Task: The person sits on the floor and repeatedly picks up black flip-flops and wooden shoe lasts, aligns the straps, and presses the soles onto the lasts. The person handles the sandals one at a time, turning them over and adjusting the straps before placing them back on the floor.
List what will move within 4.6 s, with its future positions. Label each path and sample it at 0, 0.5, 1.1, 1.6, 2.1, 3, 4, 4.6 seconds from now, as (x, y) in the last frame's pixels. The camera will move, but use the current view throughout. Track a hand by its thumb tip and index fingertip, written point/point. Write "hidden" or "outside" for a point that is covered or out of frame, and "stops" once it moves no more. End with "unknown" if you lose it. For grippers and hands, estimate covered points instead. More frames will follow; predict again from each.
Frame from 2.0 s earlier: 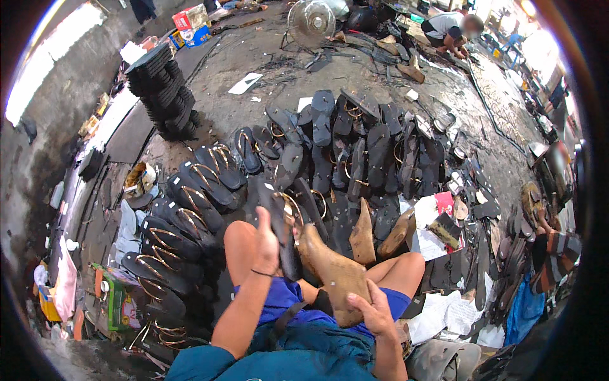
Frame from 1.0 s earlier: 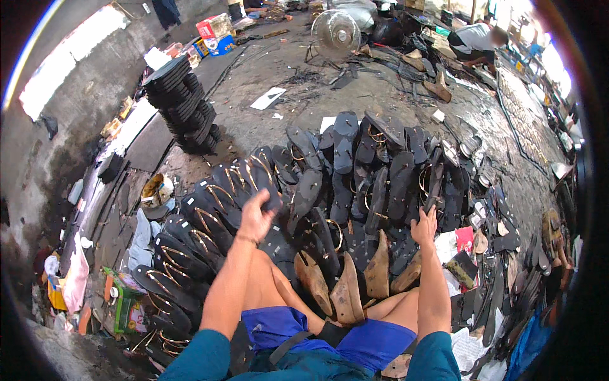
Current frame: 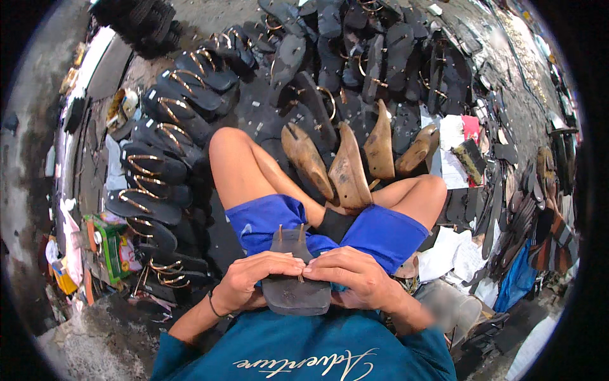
black flip-flop with gold straps: (295, 274) (302, 275) (280, 219) (250, 167) (243, 204) (290, 199) (380, 196) (366, 253)
wooden shoe last: (306, 160) (306, 160) (306, 160) (312, 236) (267, 204) (298, 175) (358, 223) (370, 269)
left hand: (294, 290)/(296, 271) (304, 295)/(305, 279) (287, 228)/(292, 201) (252, 169)/(274, 162) (239, 203)/(274, 189) (291, 168)/(304, 165) (338, 273)/(304, 181) (306, 291)/(302, 307)
right hand: (323, 292)/(307, 269) (334, 294)/(322, 278) (326, 175)/(336, 149) (339, 252)/(337, 223) (277, 242)/(296, 205) (293, 249)/(324, 196) (359, 301)/(324, 224) (402, 311)/(370, 262)

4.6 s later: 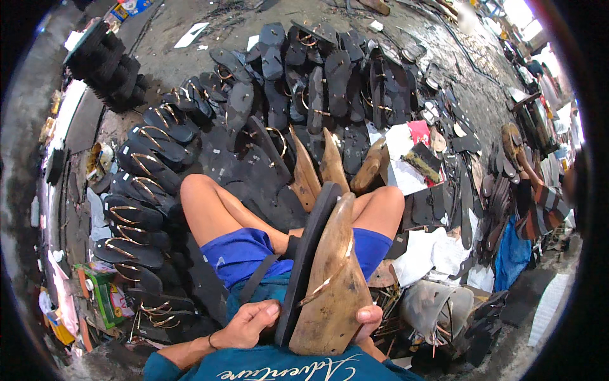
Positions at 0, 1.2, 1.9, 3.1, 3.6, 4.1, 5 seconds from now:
black flip-flop with gold straps: (304, 262) (237, 212) (170, 101) (190, 101) stops
black flip-flop with gold straps: (272, 50) (272, 50) (270, 47) (243, 270) (238, 241) (222, 224) (204, 218)
wooden shoe last: (304, 175) (304, 175) (304, 175) (304, 175) (304, 175) (303, 193) (225, 225)
wooden shoe last: (333, 281) (280, 186) stops
left hand: (274, 307)/(274, 323) (214, 190)/(248, 181) (182, 115)/(184, 112) (267, 307)/(269, 290) (244, 239)/(249, 226) (229, 215)/(243, 202) (214, 219)/(241, 202)
right hand: (369, 314)/(330, 275) (264, 177)/(263, 155) (278, 95)/(273, 86) (305, 308)/(281, 288) (311, 198)/(306, 179) (328, 208)/(319, 202) (240, 250)/(254, 219)

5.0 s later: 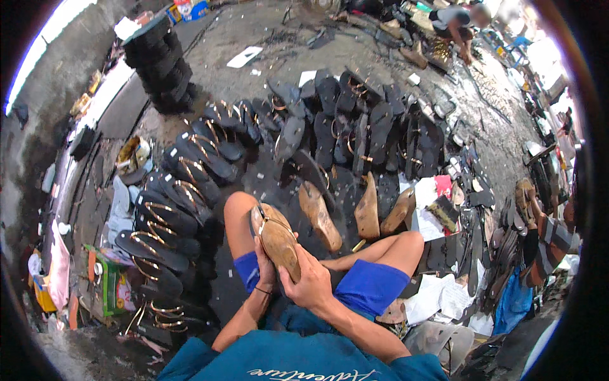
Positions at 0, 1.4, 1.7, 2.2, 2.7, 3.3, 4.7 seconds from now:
black flip-flop with gold straps: (262, 233) (319, 264) (321, 265) (318, 238) (329, 237) (367, 280) hidden
wooden shoe last: (279, 243) (290, 290) (291, 290) (281, 279) (344, 254) (374, 305) (354, 219)
left hand: (254, 236)/(281, 226) (246, 299)/(271, 270) (255, 307)/(274, 273) (261, 320)/(271, 257) (340, 291)/(319, 246) (318, 324)/(309, 338) (226, 173)/(223, 167)
right hand: (281, 268)/(299, 243) (319, 301)/(307, 311) (324, 300)/(317, 316) (299, 305)/(283, 291) (340, 319)/(323, 261) (383, 341)/(358, 306) (373, 206)/(390, 197)

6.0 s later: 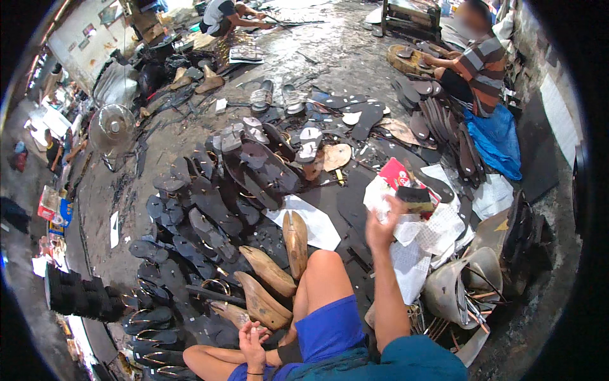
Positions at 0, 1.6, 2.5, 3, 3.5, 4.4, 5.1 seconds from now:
black flip-flop with gold straps: hidden outside (210, 360) (211, 377) (204, 366) (182, 357) outside
wooden shoe last: (231, 314) (231, 314) outside (225, 366) (220, 356) outside outside
left hand: (253, 329)/(251, 323) outside (218, 366)/(233, 348) (221, 367)/(231, 348) (209, 363)/(223, 346) outside outside
right hand: (372, 208)/(386, 196) outside outside/(270, 368) outside/(231, 361) outside/(245, 353) outside outside/(302, 361)

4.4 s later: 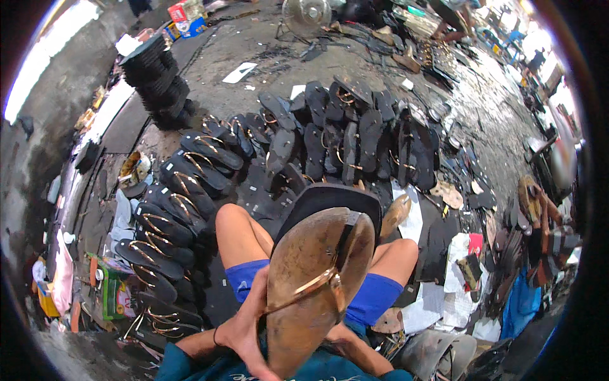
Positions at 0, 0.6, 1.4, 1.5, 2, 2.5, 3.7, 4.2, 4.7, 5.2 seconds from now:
black flip-flop with gold straps: (319, 205) (326, 295) (268, 266) (263, 259) (276, 262) (189, 151) stops
black flip-flop with gold straps: (295, 178) (295, 178) (295, 178) (295, 178) (295, 178) (302, 186) (331, 192) (291, 313) (283, 308) (270, 264)
wooden shoe last: (312, 284) (347, 315) (289, 275) (293, 276) (310, 225) stops
left hand: (273, 374)/(282, 270) (304, 321)/(302, 335) (247, 251)/(283, 250) (239, 239)/(268, 237) (258, 235)/(290, 233) (201, 164)/(202, 162) (309, 199)/(304, 185) (280, 334)/(287, 315) (270, 321)/(272, 307) (277, 271)/(284, 258)
right hand: (299, 308)/(291, 294) (376, 328)/(349, 297) (288, 298)/(304, 273) (296, 293)/(304, 271) (295, 225)/(292, 209) (317, 212)/(320, 202) (350, 245)/(356, 230) (314, 339)/(295, 312) (300, 319)/(294, 295) (379, 219)/(397, 214)

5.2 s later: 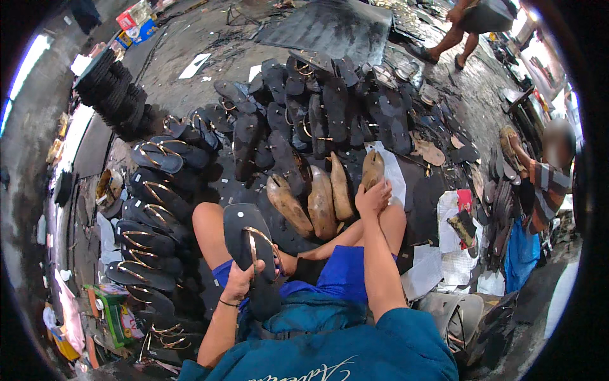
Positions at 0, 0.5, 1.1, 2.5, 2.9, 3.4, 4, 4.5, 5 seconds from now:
black flip-flop with gold straps: (253, 257) (254, 256) (217, 211) (224, 255) (232, 219) (242, 225) (271, 247) (269, 245) (257, 242)
wooden shoe last: (321, 203) (321, 203) (324, 192) (243, 251) (251, 219) (239, 247) (254, 286) (242, 288) (292, 246)
wooden shoe last: (341, 189) (344, 176) (357, 176) stops
left hand: (262, 263)/(268, 247) (246, 250)/(257, 242) (221, 216)/(230, 207) (228, 255)/(255, 241) (237, 229)/(259, 213) (205, 256)/(249, 228) (211, 335)/(249, 289) (230, 343)/(243, 281) (307, 296)/(260, 235)
right hand: (361, 188)/(380, 180) (325, 203)/(335, 187) (324, 195)/(342, 183) (255, 284)/(267, 256) (265, 265)/(279, 234) (268, 307)/(278, 243) (294, 296)/(278, 289) (281, 308)/(282, 315) (315, 313)/(294, 255)

